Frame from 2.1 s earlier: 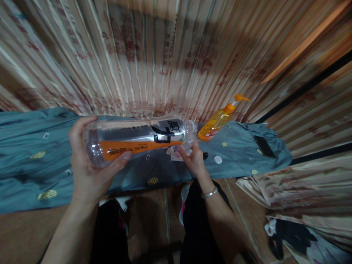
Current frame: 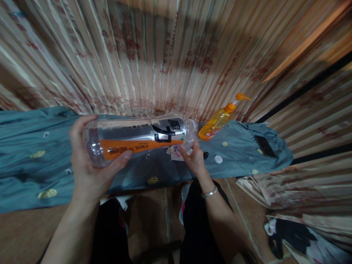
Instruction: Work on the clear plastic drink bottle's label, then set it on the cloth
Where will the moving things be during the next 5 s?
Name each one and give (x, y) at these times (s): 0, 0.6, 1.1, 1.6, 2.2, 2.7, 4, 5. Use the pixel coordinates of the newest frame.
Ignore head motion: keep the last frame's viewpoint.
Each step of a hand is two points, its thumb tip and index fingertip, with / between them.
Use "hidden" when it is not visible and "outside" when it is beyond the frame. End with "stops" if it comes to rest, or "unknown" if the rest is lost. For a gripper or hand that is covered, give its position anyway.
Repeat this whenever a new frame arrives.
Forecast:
right hand: (179, 147)/(186, 141) (179, 147)/(186, 141) (179, 147)/(187, 141) (179, 147)/(186, 140) (186, 144)/(186, 140) (191, 142)/(187, 142) (178, 148)/(187, 140) (178, 148)/(187, 141)

